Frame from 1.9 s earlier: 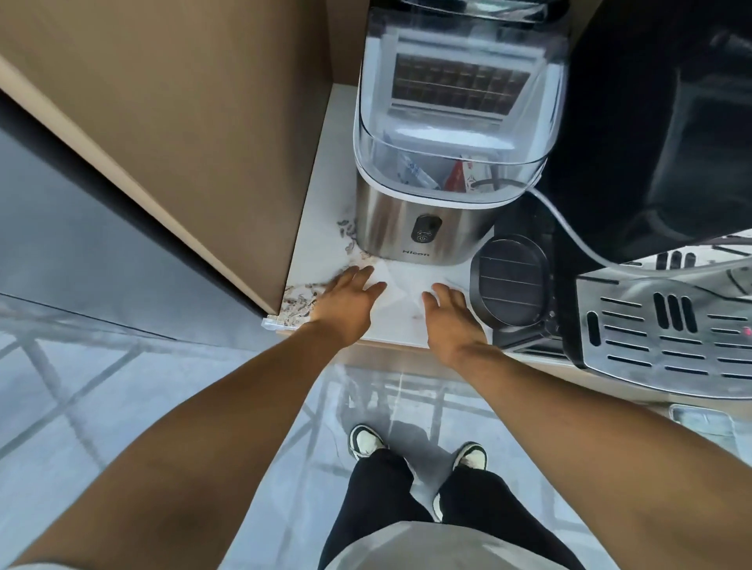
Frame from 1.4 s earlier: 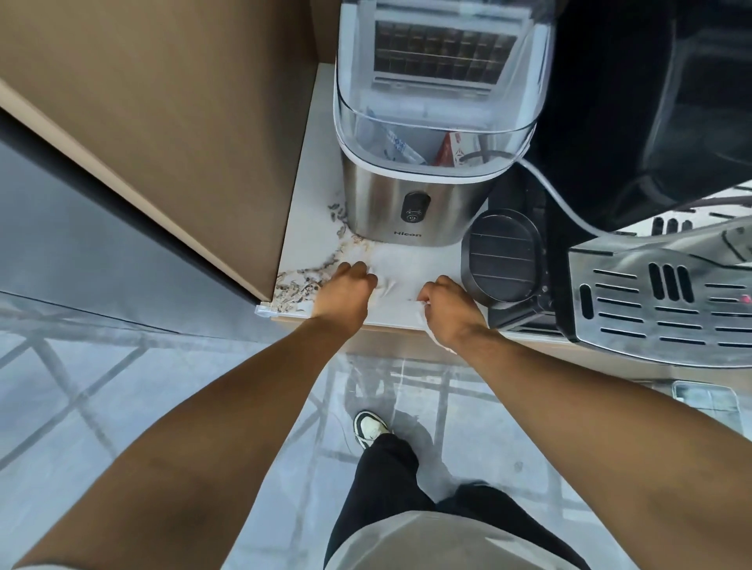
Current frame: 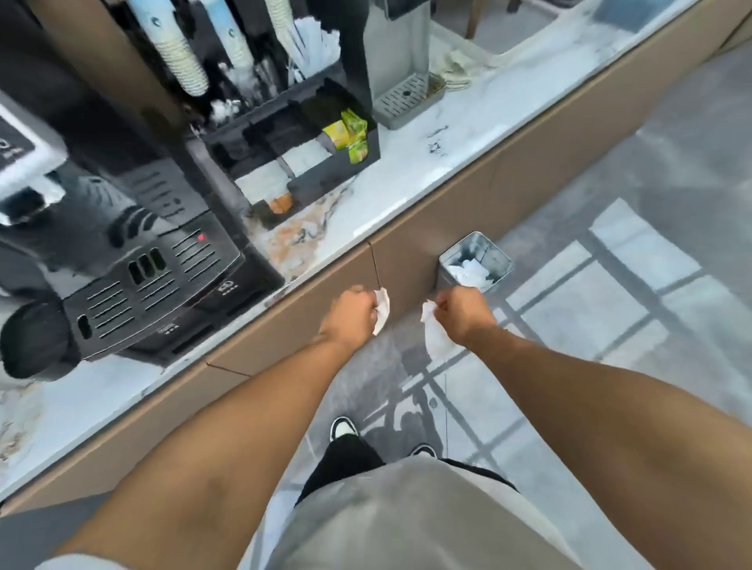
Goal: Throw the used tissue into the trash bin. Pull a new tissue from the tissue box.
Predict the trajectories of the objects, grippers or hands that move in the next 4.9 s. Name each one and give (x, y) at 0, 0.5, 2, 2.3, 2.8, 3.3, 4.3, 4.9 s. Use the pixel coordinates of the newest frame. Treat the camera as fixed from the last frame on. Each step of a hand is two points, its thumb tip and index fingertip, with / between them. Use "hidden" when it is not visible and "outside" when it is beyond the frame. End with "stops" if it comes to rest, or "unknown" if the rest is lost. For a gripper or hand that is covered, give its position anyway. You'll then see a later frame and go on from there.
small crumpled white tissue: (381, 310) (491, 255) (480, 247) (475, 254) (472, 264) hidden hidden hidden
crumpled white tissue: (435, 333) (540, 282) (499, 251) (492, 260) (482, 261) hidden hidden hidden
left hand: (364, 314)/(372, 319) (475, 256)/(472, 260) (473, 260)/(476, 261) (468, 262)/(470, 263) (473, 270)/(464, 266) (484, 242)/(464, 243) (513, 180)/(477, 184) (532, 80)/(490, 77)
right hand: (444, 310)/(438, 316) (554, 270)/(545, 276) (497, 238)/(497, 243) (489, 246)/(490, 250) (488, 252)/(485, 244) (490, 237)/(487, 225) (526, 161)/(515, 152) (554, 82)/(549, 66)

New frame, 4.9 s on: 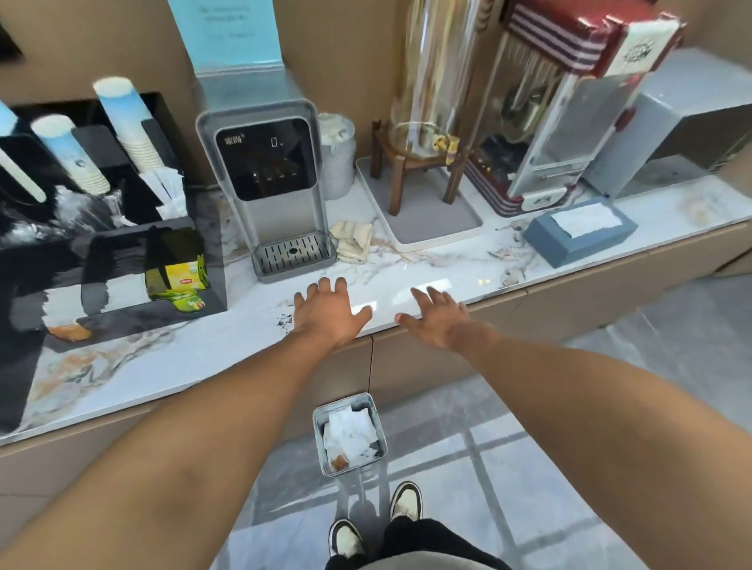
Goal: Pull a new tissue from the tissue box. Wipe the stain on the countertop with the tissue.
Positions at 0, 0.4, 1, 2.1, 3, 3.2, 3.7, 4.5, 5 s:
flat folded white tissue: (585, 219) (585, 219) (585, 219) (585, 219) (580, 213) (570, 208) (501, 244) (363, 331) (318, 309)
left hand: (370, 306)/(341, 281) (415, 283)/(386, 254) (555, 254)/(522, 227) (583, 223)/(566, 203) (565, 202)/(556, 206) (555, 200)/(546, 205) (491, 242)/(478, 247) (336, 336)/(329, 341) (284, 310)/(279, 305)
right hand: (399, 314)/(417, 287) (454, 290)/(474, 266) (586, 261)/(598, 246) (603, 218)/(604, 208) (608, 204)/(599, 208) (598, 201)/(589, 206) (527, 226)/(518, 231) (394, 312)/(389, 315) (342, 289)/(338, 291)

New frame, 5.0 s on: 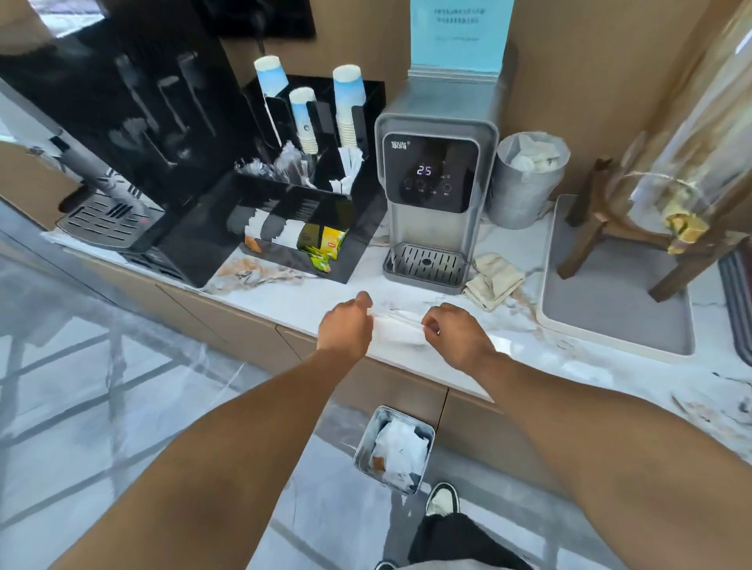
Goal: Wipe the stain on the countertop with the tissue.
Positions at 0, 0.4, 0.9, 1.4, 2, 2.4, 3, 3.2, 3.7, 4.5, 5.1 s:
flat folded white tissue: (398, 327) (398, 290) (402, 294) (380, 294) (372, 301) (354, 305) (360, 302) (367, 321) (374, 310) (401, 297) (405, 292)
left hand: (365, 310)/(366, 304) (363, 282)/(369, 284) (372, 283)/(381, 273) (342, 300)/(358, 282) (340, 302)/(356, 286) (335, 303)/(350, 284) (341, 307)/(352, 291) (339, 306)/(351, 293) (359, 300)/(377, 279) (371, 288)/(378, 268) (369, 288)/(377, 269)
right hand: (429, 321)/(426, 321) (427, 292)/(422, 286) (426, 301)/(429, 297) (389, 292)/(396, 288) (383, 294)/(380, 293) (356, 302)/(353, 303) (352, 309)/(347, 312) (368, 322)/(358, 328) (385, 306)/(376, 303) (414, 301)/(409, 294) (416, 295)/(410, 289)

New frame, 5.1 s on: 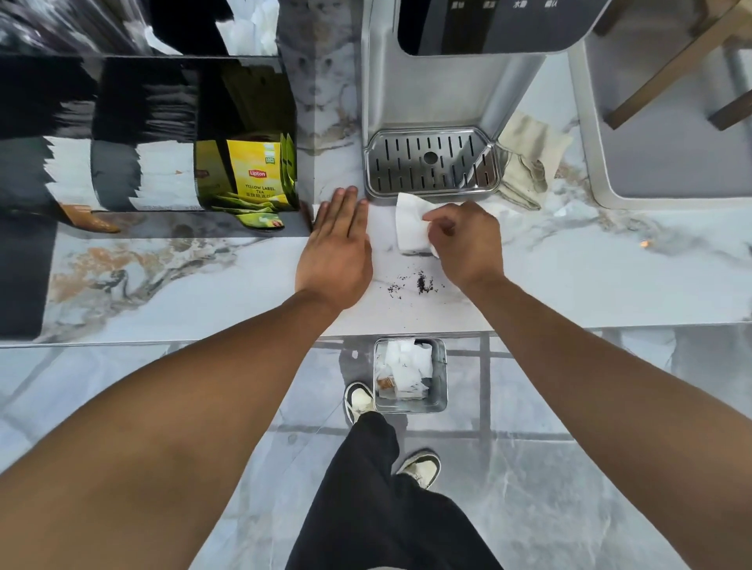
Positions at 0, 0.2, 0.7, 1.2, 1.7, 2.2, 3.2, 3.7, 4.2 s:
flat folded white tissue: (416, 224) (408, 257) (384, 254) (382, 290) (395, 294) (421, 273) (434, 262) (416, 317) (413, 252)
right hand: (438, 226)/(424, 218) (431, 260)/(419, 251) (402, 257)/(391, 251) (386, 275)/(379, 274) (412, 270)/(401, 270) (440, 278)/(429, 272) (458, 261)/(448, 255) (440, 318)/(428, 312) (437, 254)/(424, 244)

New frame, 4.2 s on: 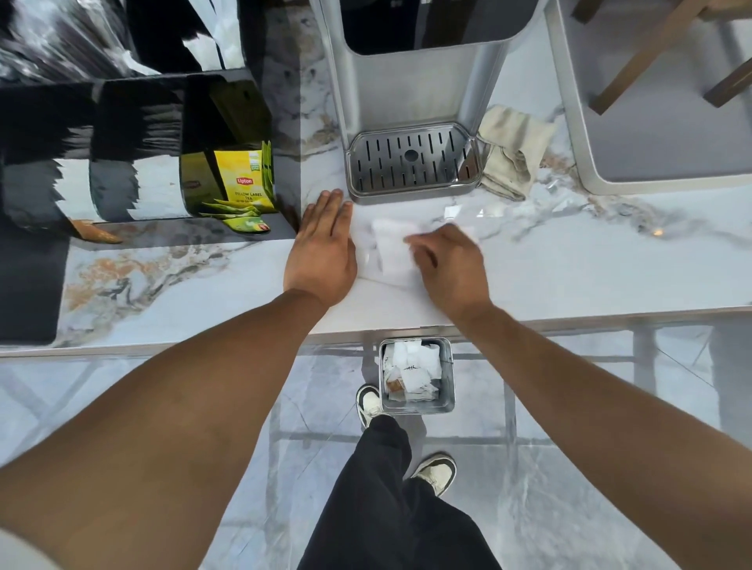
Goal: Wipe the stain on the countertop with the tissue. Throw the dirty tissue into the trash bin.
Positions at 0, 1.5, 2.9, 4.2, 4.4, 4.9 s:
flat folded white tissue: (397, 249) (420, 321) (360, 262) (438, 363) (434, 383) (420, 388)
left hand: (343, 236)/(342, 200) (342, 235)/(343, 201) (351, 252)/(359, 264) (387, 375)/(379, 387) (390, 390)/(388, 402) (385, 392)/(384, 401)
right hand: (421, 250)/(409, 241) (451, 305)/(437, 294) (383, 265)/(377, 256) (482, 353)/(480, 355) (481, 380)/(479, 378) (456, 382)/(455, 390)

